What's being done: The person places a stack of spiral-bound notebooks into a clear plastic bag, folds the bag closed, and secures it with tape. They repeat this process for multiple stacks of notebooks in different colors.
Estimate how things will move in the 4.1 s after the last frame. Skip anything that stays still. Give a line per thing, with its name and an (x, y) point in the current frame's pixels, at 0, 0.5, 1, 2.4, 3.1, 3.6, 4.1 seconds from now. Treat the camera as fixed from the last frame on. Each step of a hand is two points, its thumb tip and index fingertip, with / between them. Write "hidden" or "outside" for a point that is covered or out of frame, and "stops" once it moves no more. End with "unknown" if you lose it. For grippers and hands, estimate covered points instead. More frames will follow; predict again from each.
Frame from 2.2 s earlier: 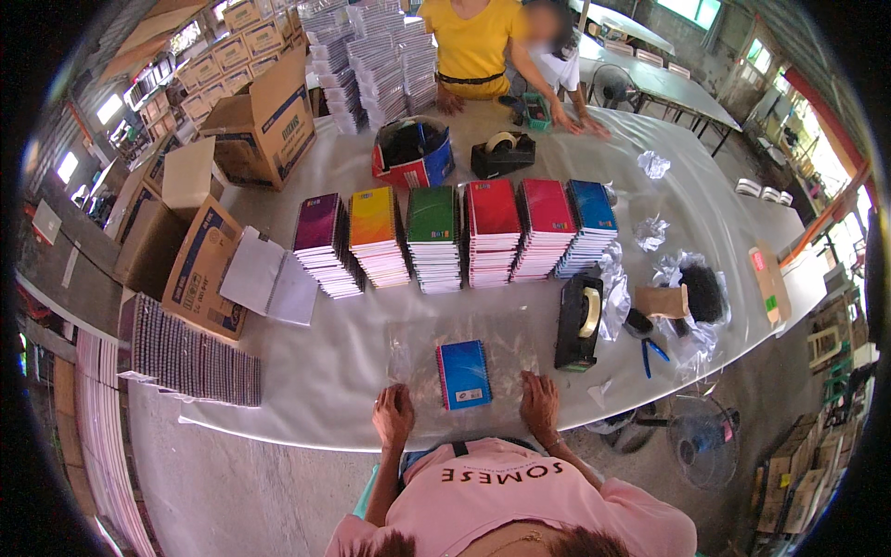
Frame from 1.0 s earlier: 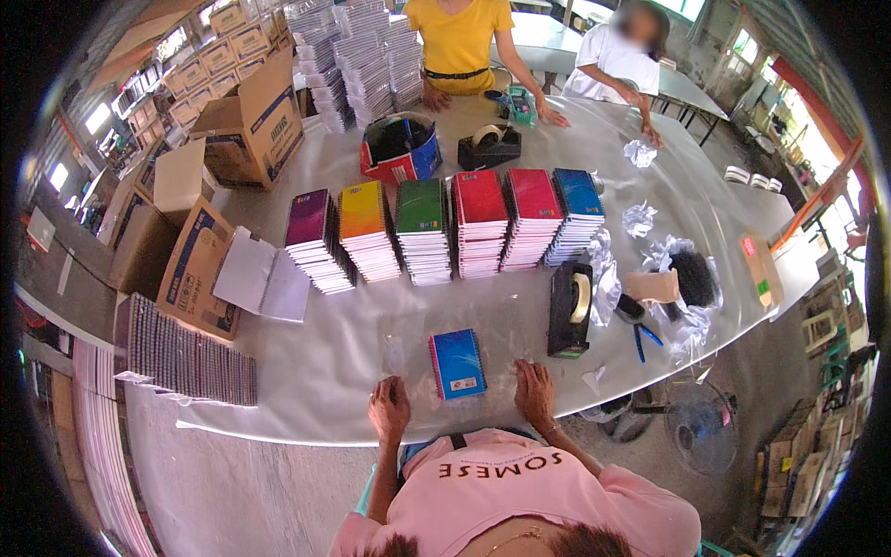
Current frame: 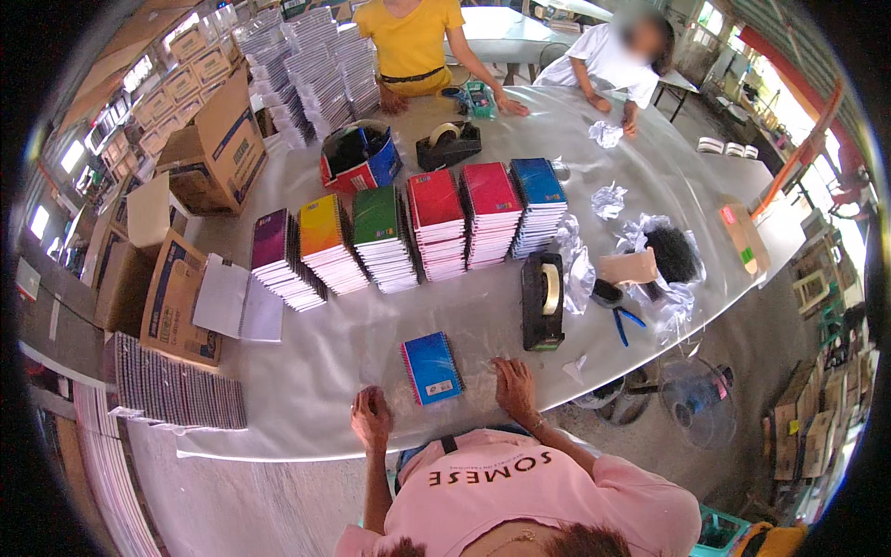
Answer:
left hand: (378, 394)/(375, 391) (377, 393)/(375, 390) (377, 393)/(376, 391) (381, 481)/(471, 401) (392, 389)/(363, 375) (394, 391)/(373, 372) (374, 387)/(353, 377)

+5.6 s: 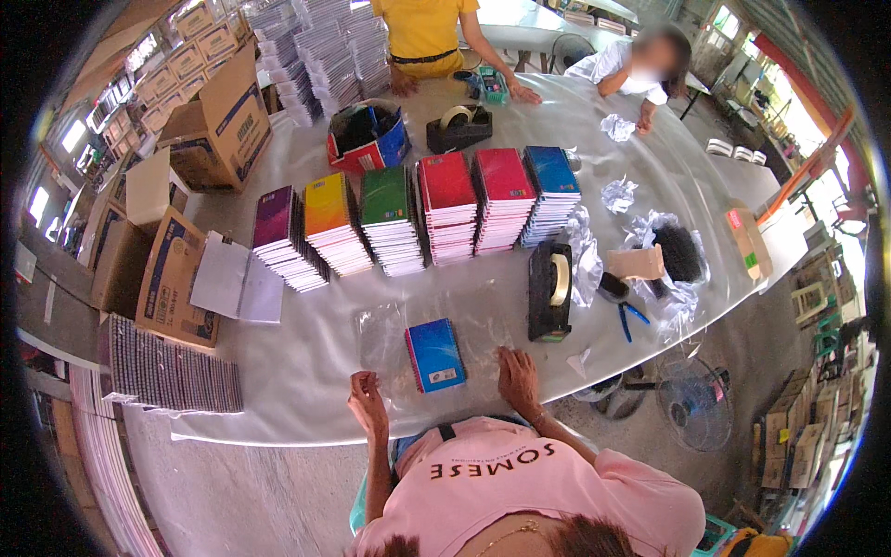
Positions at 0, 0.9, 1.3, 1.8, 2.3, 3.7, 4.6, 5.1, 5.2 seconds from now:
left hand: (370, 377)/(368, 375) (377, 377)/(374, 374) (377, 375)/(371, 373) (374, 377)/(373, 368) (380, 377)/(373, 377) (379, 377)/(371, 376) (402, 383)/(388, 381) (397, 386)/(397, 386) (396, 388)/(396, 387)
right hand: (504, 365)/(501, 350) (504, 362)/(501, 350) (505, 364)/(501, 349) (505, 361)/(501, 351) (504, 361)/(501, 350) (504, 362)/(500, 348) (501, 367)/(519, 340) (508, 363)/(512, 365) (508, 363)/(513, 365)

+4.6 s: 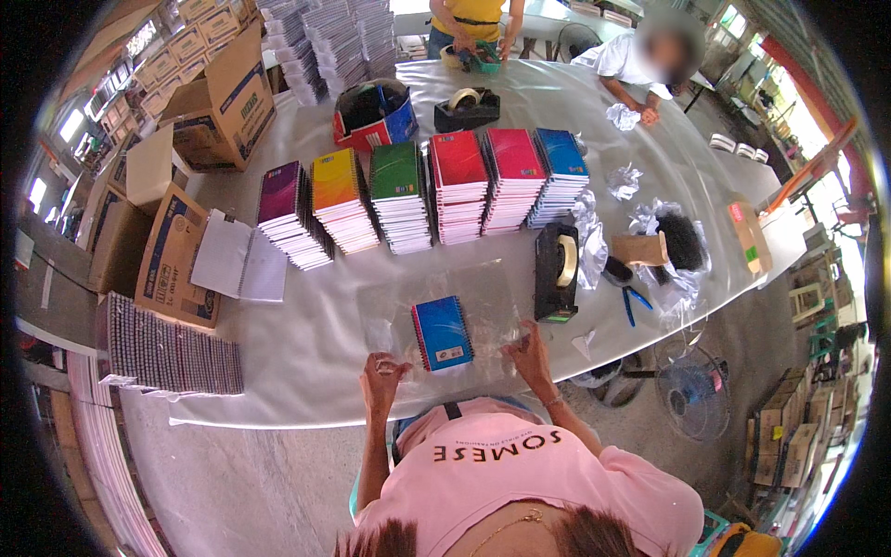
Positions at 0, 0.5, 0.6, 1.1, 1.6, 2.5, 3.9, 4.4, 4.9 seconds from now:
left hand: (406, 363)/(391, 361) (401, 366)/(401, 367) (401, 368)/(400, 368) (398, 374)/(400, 370) (399, 372)/(399, 370) (401, 373)/(398, 370) (397, 393)/(407, 396) (390, 381)/(397, 382) (389, 379)/(399, 382)
right hand: (506, 349)/(524, 322) (513, 345)/(517, 346) (513, 344)/(518, 347) (512, 344)/(518, 347) (513, 346)/(520, 346) (502, 358)/(509, 353) (504, 367)/(506, 361) (525, 341)/(521, 334) (457, 403)/(450, 386)

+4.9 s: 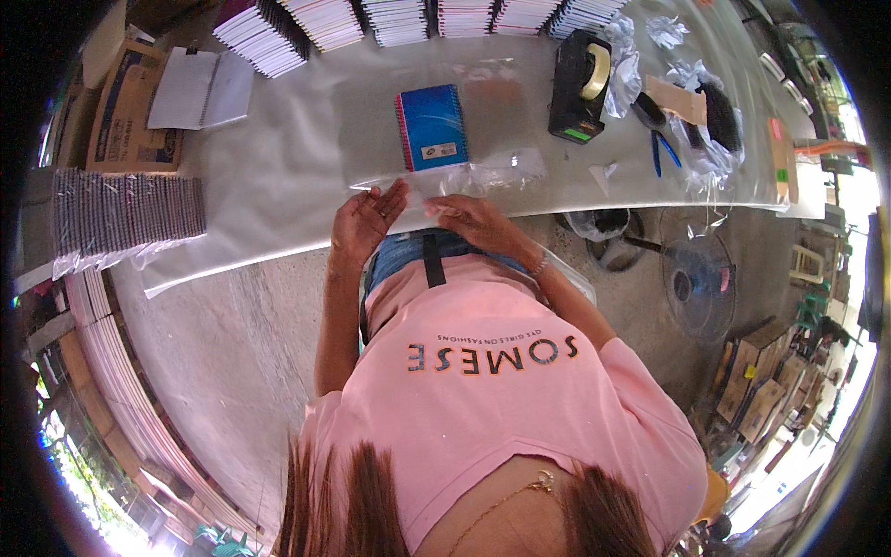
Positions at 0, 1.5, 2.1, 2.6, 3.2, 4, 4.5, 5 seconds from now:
left hand: (365, 191)/(376, 193) (373, 185)/(358, 175) (385, 141)/(377, 125) (394, 128)/(379, 97) (387, 130)/(386, 133) (416, 124)/(409, 126) (371, 142)/(363, 131) (407, 192)/(398, 161)
right hand: (445, 220)/(438, 198) (516, 159)/(535, 136) (502, 127)/(510, 102) (485, 125)/(485, 79) (480, 121)/(480, 125) (450, 119)/(461, 120) (497, 124)/(500, 117) (473, 182)/(483, 147)

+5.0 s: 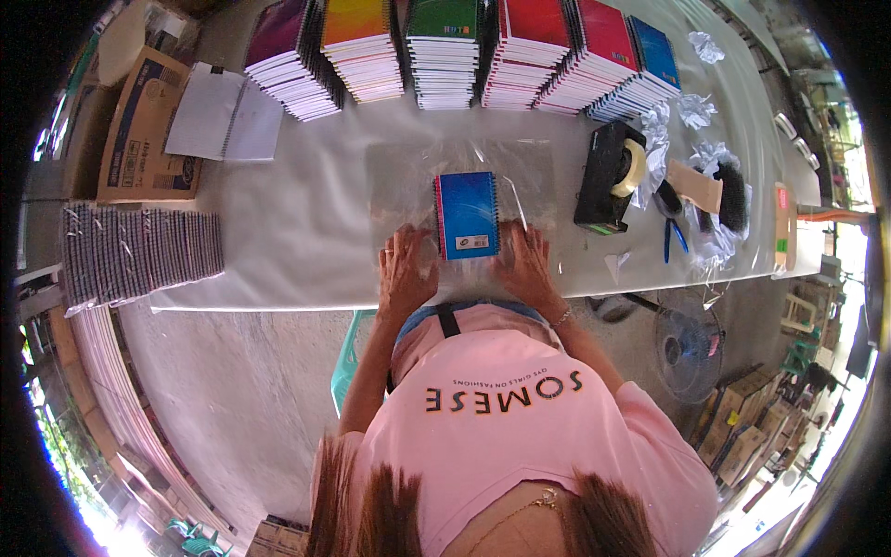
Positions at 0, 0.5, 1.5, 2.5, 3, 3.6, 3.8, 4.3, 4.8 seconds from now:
left hand: (432, 262)/(426, 231) (441, 257)/(428, 227) (426, 194)/(416, 195) (453, 205)/(453, 201) (457, 238)/(460, 187) (502, 240)/(495, 179) (504, 244)/(497, 179) (484, 242)/(476, 178) (462, 221)/(463, 182)
right hand: (496, 259)/(509, 225) (490, 254)/(504, 223) (517, 194)/(521, 196) (478, 198)/(486, 198) (482, 193)/(489, 189) (499, 187)/(508, 173) (502, 188)/(515, 176) (497, 207)/(489, 191) (465, 228)/(470, 177)

